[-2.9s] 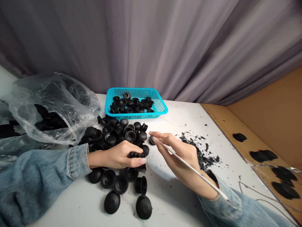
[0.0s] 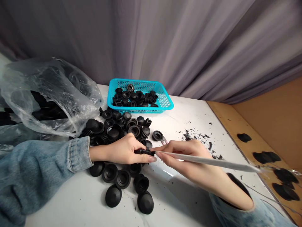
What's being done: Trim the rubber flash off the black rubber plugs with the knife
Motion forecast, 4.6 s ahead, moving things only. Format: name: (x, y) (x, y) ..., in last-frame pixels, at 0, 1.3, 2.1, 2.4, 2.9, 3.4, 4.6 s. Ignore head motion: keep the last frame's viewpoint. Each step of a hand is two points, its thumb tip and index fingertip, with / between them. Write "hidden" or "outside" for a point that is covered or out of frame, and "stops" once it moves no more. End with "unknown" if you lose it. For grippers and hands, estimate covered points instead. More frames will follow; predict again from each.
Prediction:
knife with white wrapped handle: (206, 161) (201, 155) (184, 180) (198, 153) (199, 155) (199, 155) (176, 165)
left hand: (154, 160)/(133, 159) (154, 159)/(138, 159) (154, 157)/(139, 158) (153, 158)/(143, 157) (155, 162)/(151, 152) (155, 158)/(150, 157) (150, 170)/(149, 158)
right hand: (158, 152)/(169, 165) (158, 150)/(169, 162) (157, 149)/(150, 153) (158, 144)/(159, 149) (155, 147)/(168, 159) (157, 148)/(166, 160) (166, 150)/(172, 137)

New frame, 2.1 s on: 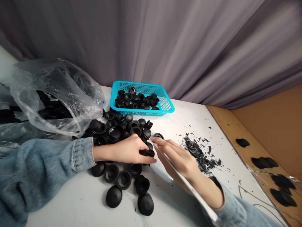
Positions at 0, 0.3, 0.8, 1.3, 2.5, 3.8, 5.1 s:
knife with white wrapped handle: (185, 182) (199, 156) (200, 157) (200, 157) (176, 168) hidden (151, 161)
black ribbed rubber plug: (148, 153) (148, 150) (150, 150) (149, 149) (147, 152) (122, 185) (123, 135)
small pink-handled snips: (167, 145) (167, 145) hidden hidden (169, 149) hidden (140, 140)
left hand: (156, 159)/(140, 159) (155, 159)/(144, 158) (156, 164)/(152, 154) (157, 160)/(151, 158) (152, 170)/(150, 159) (126, 189)/(138, 178) (131, 145)/(131, 136)
right hand: (159, 151)/(152, 154) (160, 146)/(161, 151) (158, 148)/(170, 161) (159, 149)/(168, 161) (167, 152)/(173, 140) unknown

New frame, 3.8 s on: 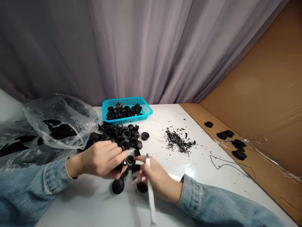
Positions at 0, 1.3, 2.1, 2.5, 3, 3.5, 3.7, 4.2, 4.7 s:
black ribbed rubber plug: (120, 166) (117, 138) (120, 142) stops
left hand: (124, 168)/(130, 159) (123, 143)/(123, 138) (127, 143)/(132, 141) (126, 143)/(132, 141) (125, 146)/(133, 143) (126, 146)/(132, 146) (125, 147)/(131, 147) (126, 148)/(131, 148) (126, 145)/(132, 145)

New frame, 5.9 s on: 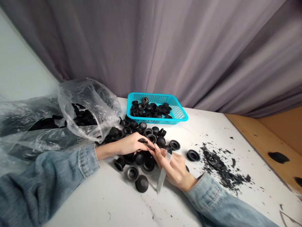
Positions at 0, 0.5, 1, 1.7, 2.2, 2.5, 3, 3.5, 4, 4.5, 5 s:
knife with white wrapped handle: (163, 170) (165, 172) (166, 171) (172, 169) (167, 168) (165, 170) (172, 169) (169, 171) (169, 172) stops
black ribbed rubber plug: (143, 142) (142, 141) (142, 143) (145, 142) (142, 137) (139, 135) (138, 136) (141, 145) stops
small pink-handled snips: (151, 148) (152, 148) (153, 148) (160, 145) (157, 146) (154, 148) (160, 142) (154, 148) (154, 150) stops
left hand: (147, 149)/(156, 150) (149, 149)/(158, 150) (151, 152)/(159, 148) (153, 153)/(157, 145) (154, 146)/(149, 139) (154, 143)/(145, 139) (152, 135)/(147, 145) (148, 146)/(144, 153) (147, 148)/(146, 154) stops
right hand: (156, 156)/(154, 146) (155, 153)/(156, 143) (155, 153)/(155, 144) (159, 149)/(160, 143) (155, 150)/(156, 143) (152, 153)/(153, 144) (160, 148)/(160, 144) (155, 153)/(156, 150) (154, 154)/(154, 147) stops

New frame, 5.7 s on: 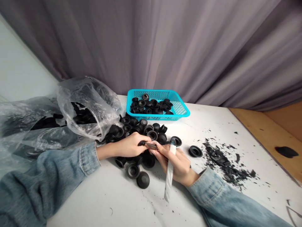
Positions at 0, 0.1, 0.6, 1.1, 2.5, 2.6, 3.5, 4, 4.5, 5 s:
knife with white wrapped handle: (170, 170) (171, 170) (174, 166) (167, 155) (175, 169) (178, 171) (183, 171) (180, 169) (170, 166) (170, 165)
black ribbed rubber plug: (142, 144) (142, 142) (143, 139) (143, 130) (152, 144) (153, 144) (153, 144) (153, 145) (151, 152) (150, 151)
small pink-handled snips: (153, 146) (155, 144) (159, 140) (157, 134) hidden hidden hidden (159, 141) stops
left hand: (148, 145)/(144, 150) (148, 145)/(145, 150) (154, 148)/(153, 141) (146, 123)/(156, 124) (157, 153)/(146, 142) (157, 153)/(147, 143) (157, 149)/(152, 148) (157, 149)/(150, 149) (161, 165)/(152, 156) (162, 167)/(143, 154)
right hand: (156, 150)/(154, 144) (157, 150)/(155, 143) (160, 145)/(159, 140) (154, 136)/(158, 139) (161, 144)/(157, 147) (162, 144)/(157, 148) (166, 145)/(156, 138) (163, 147)/(157, 139) (161, 154)/(154, 145) (160, 152)/(155, 144)

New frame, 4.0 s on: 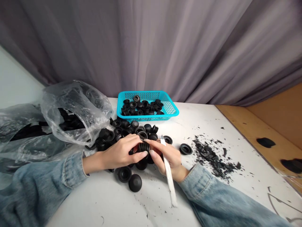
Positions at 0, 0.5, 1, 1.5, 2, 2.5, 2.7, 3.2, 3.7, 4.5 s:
knife with white wrapped handle: (168, 171) (159, 168) (159, 167) (160, 168) (159, 171) stops
black ribbed rubber plug: (143, 148) (140, 156) (139, 154) (139, 153) (139, 151) stops
left hand: (146, 152)/(140, 152) (149, 169)/(143, 159) (150, 171)/(134, 158) (149, 161)/(142, 161) (149, 159)/(138, 160) (147, 157)/(136, 162) (147, 157)/(136, 163) (149, 154)/(139, 157) (150, 154)/(135, 157) (148, 156)/(132, 162)
right hand: (152, 150)/(145, 142) (151, 157)/(142, 148) (150, 155)/(143, 147) (148, 154)/(142, 149) stops

